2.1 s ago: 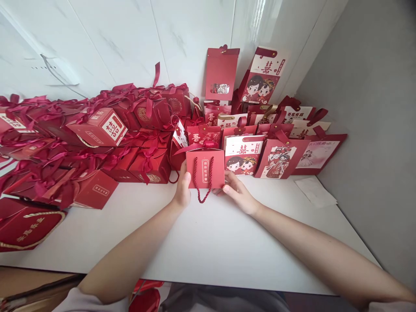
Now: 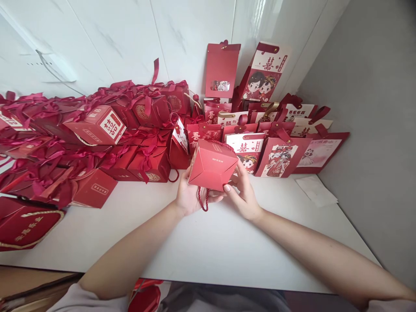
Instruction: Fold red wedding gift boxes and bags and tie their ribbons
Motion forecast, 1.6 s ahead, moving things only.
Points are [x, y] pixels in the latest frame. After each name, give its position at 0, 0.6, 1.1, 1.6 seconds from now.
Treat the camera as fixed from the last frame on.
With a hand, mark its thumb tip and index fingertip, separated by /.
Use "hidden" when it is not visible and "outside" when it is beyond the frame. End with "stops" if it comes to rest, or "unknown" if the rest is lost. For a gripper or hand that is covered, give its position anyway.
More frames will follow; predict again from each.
red gift box with rope handle and double-happiness label: [213, 166] [218, 169] [218, 172] [202, 170]
left hand: [193, 166]/[222, 172] [199, 170]/[222, 174] [200, 172]/[224, 177] [193, 179]/[200, 170]
right hand: [227, 186]/[235, 157] [226, 186]/[243, 155] [222, 189]/[236, 166] [230, 190]/[228, 173]

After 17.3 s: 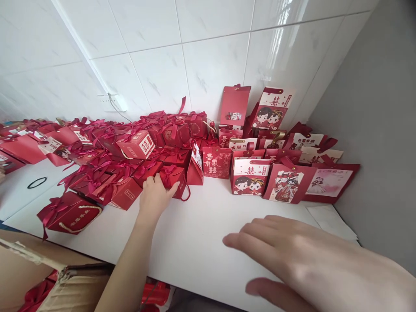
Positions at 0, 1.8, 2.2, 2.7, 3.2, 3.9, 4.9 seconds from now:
red gift bag with wedding couple picture and candy window: [195, 166] [203, 165] [211, 165] [210, 199] [231, 191] [230, 183] [227, 183]
left hand: [176, 183]/[158, 174] [186, 136]/[187, 134] [186, 140]/[187, 140] [212, 171]/[211, 174] [226, 185]/[216, 185] [234, 169]/[232, 170] [237, 164]/[231, 165]

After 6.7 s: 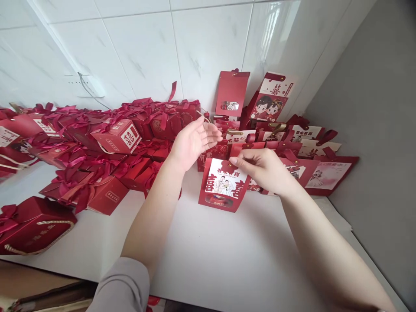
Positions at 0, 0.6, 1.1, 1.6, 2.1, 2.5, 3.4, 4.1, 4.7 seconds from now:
red gift bag with wedding couple picture and candy window: [224, 184] [237, 162] [266, 137] [252, 112] [223, 157] [226, 163] [211, 183] [211, 178] [202, 177]
left hand: [209, 121]/[215, 132] [226, 127]/[233, 131] [243, 139]/[246, 128] [231, 132]/[234, 126] [213, 165]/[218, 154] [214, 170]/[220, 160] [210, 173]/[213, 145] [207, 165]/[211, 151] [206, 168]/[207, 166]
right hand: [230, 160]/[246, 173] [260, 131]/[256, 129] [298, 121]/[277, 130] [284, 126]/[280, 102] [237, 169]/[227, 143] [239, 169]/[227, 152] [223, 190]/[224, 192] [220, 179]/[229, 187] [223, 173]/[230, 181]

